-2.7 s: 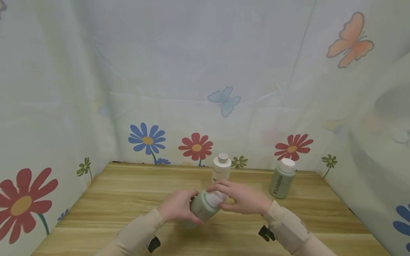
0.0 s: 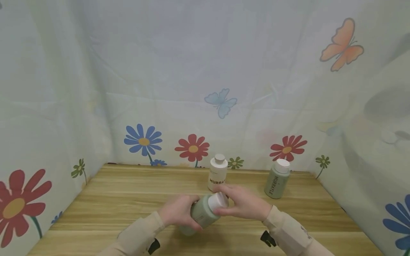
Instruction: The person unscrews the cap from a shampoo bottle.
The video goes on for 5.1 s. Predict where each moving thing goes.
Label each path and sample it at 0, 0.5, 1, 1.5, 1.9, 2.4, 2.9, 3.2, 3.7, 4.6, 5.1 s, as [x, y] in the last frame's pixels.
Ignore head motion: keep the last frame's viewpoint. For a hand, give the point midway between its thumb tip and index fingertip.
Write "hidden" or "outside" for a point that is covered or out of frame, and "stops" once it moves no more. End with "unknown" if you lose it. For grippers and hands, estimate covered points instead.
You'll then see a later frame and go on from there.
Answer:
green shampoo bottle: [201, 214] [202, 214] [201, 213] [202, 214] [202, 214] [201, 215] [201, 215] [202, 214] [202, 213] [178, 207] [163, 210]
white screw cap: [218, 202] [218, 203] [219, 202] [217, 203] [218, 203] [218, 202] [218, 203] [218, 202] [219, 201] [203, 200] [188, 220]
left hand: [199, 215] [199, 214] [199, 214] [198, 215] [198, 215] [198, 217] [198, 216] [197, 216] [198, 216] [176, 208] [163, 206]
right hand: [208, 198] [209, 202] [210, 199] [208, 197] [210, 199] [208, 198] [211, 200] [212, 201] [209, 199] [195, 199] [181, 218]

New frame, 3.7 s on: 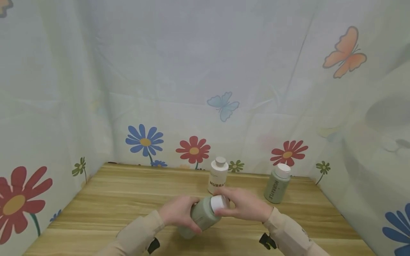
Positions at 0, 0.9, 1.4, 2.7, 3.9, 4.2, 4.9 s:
green shampoo bottle: [202, 215] [177, 209] [162, 211] [134, 220] stops
white screw cap: [220, 204] [192, 206] [179, 223] [158, 232] [163, 228] stops
left hand: [198, 218] [176, 209] [163, 208] [134, 216] [206, 173] [209, 173] [214, 175]
right hand: [210, 201] [196, 201] [181, 220] [163, 231] [227, 167] [219, 160] [212, 160]

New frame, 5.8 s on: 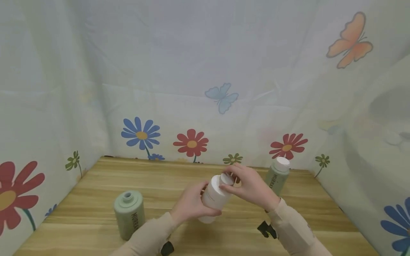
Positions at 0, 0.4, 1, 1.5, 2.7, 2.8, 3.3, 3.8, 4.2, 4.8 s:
white shampoo bottle: [214, 199] [209, 216] [208, 218] [208, 219] [208, 222] [208, 222] stops
small silver screw cap: [226, 181] [223, 200] [222, 203] [223, 206] [222, 207] stops
left hand: [214, 196] [209, 214] [208, 217] [208, 218] [208, 221] stops
right hand: [216, 180] [213, 201] [213, 200] [217, 206] stops

